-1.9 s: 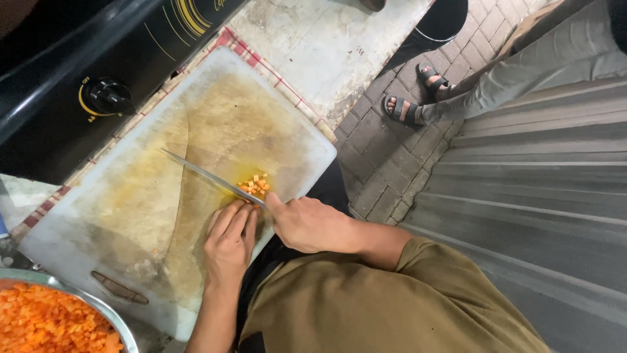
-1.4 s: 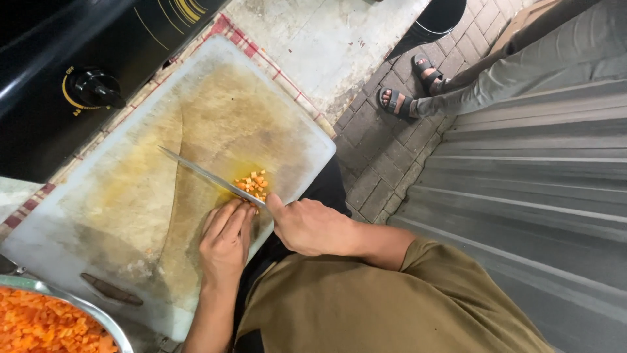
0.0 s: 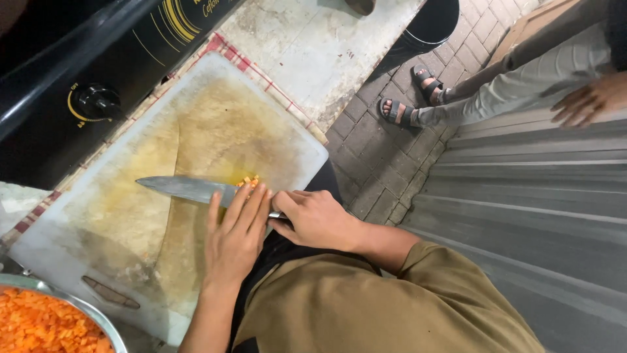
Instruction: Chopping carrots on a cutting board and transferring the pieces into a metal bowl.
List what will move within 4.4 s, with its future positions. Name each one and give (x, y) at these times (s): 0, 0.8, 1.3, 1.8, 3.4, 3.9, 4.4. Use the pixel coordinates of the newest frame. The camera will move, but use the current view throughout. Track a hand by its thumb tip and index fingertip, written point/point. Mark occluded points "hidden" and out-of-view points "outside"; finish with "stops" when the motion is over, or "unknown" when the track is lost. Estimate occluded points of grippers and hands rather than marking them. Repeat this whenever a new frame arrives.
large kitchen knife: (220, 194) (332, 202) (289, 172) (263, 190) (187, 329) (216, 327) (235, 168)
small pile of diced carrot: (250, 182) (254, 184) (257, 191) (253, 195) hidden hidden hidden
left hand: (265, 212)/(270, 193) (261, 202)/(266, 186) (274, 201)/(250, 178) (274, 191)/(253, 168) unknown
right hand: (272, 221)/(282, 210) (367, 219)/(383, 208) (331, 185)/(319, 181) (293, 208)/(285, 202) (219, 330)/(194, 322) (259, 315)/(233, 308) (282, 195)/(269, 182)

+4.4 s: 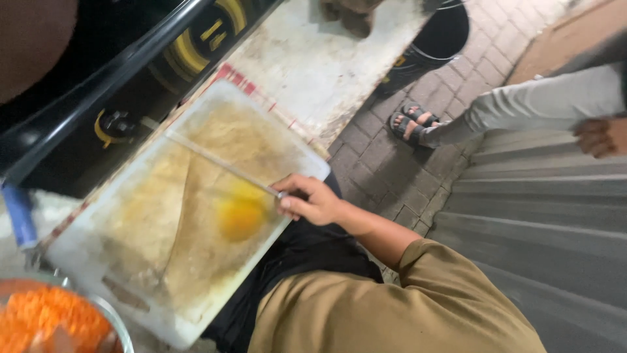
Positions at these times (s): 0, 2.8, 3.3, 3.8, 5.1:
large kitchen knife: (240, 175) (234, 158) (233, 158) (232, 160) (247, 198)
right hand: (283, 201)/(272, 188) (277, 190)/(267, 179) (277, 191)/(266, 179) (276, 191)/(266, 179) (284, 224)/(268, 198)

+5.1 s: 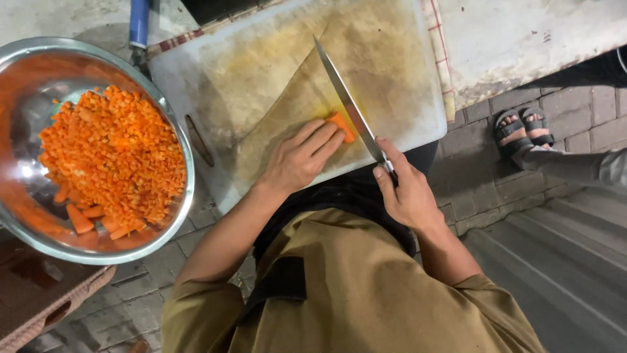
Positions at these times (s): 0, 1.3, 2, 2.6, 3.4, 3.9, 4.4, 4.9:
large kitchen knife: (359, 120) (344, 129) (345, 129) (348, 126) (350, 127) (343, 115) (349, 126) (347, 131)
carrot chunk: (339, 127) (340, 114) (347, 121) (358, 117) (361, 127) (358, 121) (365, 125) (364, 122)
left hand: (337, 142)/(344, 133) (330, 133)/(344, 120) (329, 148)/(343, 132) (346, 133)/(354, 128) (349, 138)/(351, 136) (345, 140)/(350, 136) (343, 136)/(352, 131) (343, 133)/(348, 131)
right hand: (379, 167)/(380, 133) (384, 178)/(365, 144) (382, 182)/(369, 151) (392, 182)/(376, 145) (386, 184)/(368, 146) (375, 171)/(363, 134) (379, 180)/(372, 146) (383, 185)/(374, 153)

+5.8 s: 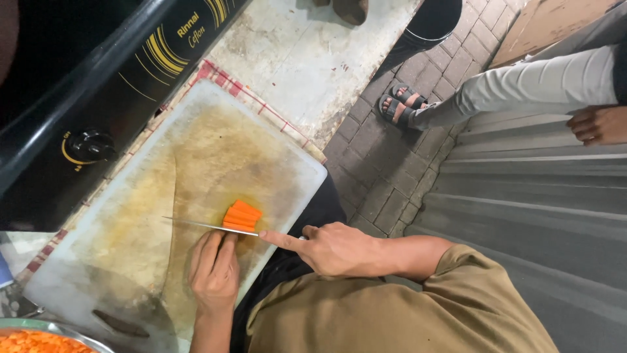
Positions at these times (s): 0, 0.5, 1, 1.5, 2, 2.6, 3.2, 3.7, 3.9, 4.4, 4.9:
large kitchen knife: (233, 230) (221, 221) (233, 230) (232, 229) (236, 231) (246, 225) (245, 223) (238, 232) (238, 231) (238, 232) (254, 233)
right hand: (306, 252)/(263, 235) (282, 240)/(250, 223) (295, 249)/(266, 231) (297, 247)/(264, 231) (300, 244)/(269, 231) (294, 247)/(275, 224) (292, 245)/(271, 223) (296, 248)/(272, 233) (297, 247)/(273, 233) (297, 246)/(270, 232) (306, 248)/(276, 232)

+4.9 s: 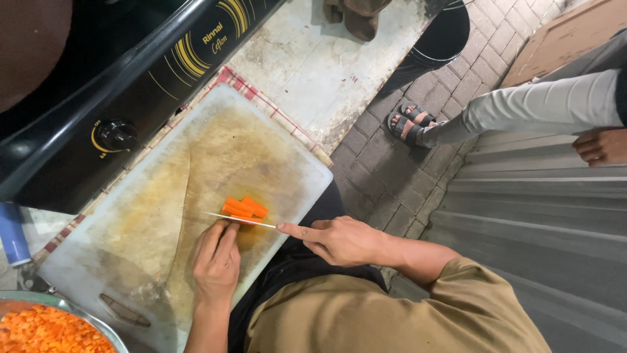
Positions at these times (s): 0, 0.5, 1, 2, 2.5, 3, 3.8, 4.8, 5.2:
large kitchen knife: (260, 225) (237, 219) (237, 213) (263, 206) (259, 210) (264, 205) (265, 191) (237, 223) (230, 217)
carrot chunk: (243, 211) (243, 209) (245, 209) (240, 215) (239, 215) (227, 232) (245, 225) (239, 231) (231, 219)
bunch of carrot sticks: hidden hidden hidden (249, 208) (255, 203) (256, 192) (258, 179) stops
left hand: (224, 230)/(237, 224) (227, 229)/(236, 223) (231, 228)/(238, 222) (244, 220)/(232, 203) (247, 220)/(224, 210) (245, 237)/(215, 217) (239, 234)/(241, 224) (228, 238)/(232, 230) (229, 235)/(232, 225)
right hand: (309, 243)/(281, 224) (296, 240)/(264, 221) (289, 236)/(262, 215) (304, 233)/(285, 206) (302, 237)/(278, 214) (306, 233)/(281, 207) (301, 230)/(281, 201) (291, 248)/(263, 231) (287, 242)/(258, 225)

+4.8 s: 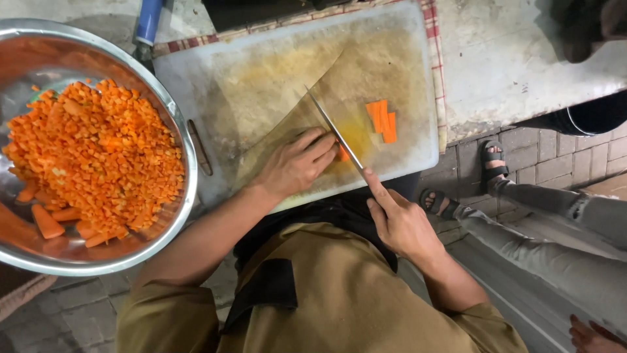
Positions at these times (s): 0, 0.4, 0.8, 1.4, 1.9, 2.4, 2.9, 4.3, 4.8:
large kitchen knife: (345, 145) (336, 135) (345, 134) (350, 155) (344, 138) (342, 145) (392, 144) (366, 156) (356, 157)
carrot chunk: (342, 153) (340, 138) (341, 147) (340, 136) (339, 148) (341, 135) (345, 144) (340, 158) (341, 156)
left hand: (332, 153)/(334, 148) (330, 150)/(334, 143) (333, 157)/(336, 148) (332, 153)/(333, 146) (330, 157)/(332, 148) (329, 154)/(333, 145) (340, 164)/(353, 136) (330, 165)/(336, 150) (342, 165)/(340, 158)
right hand: (375, 199)/(366, 169) (369, 192)/(359, 160) (372, 187)/(363, 155) (378, 207)/(369, 175) (368, 188)/(359, 152) (368, 200)/(361, 167) (395, 199)/(405, 163) (377, 209)/(380, 175) (369, 210)/(372, 176)

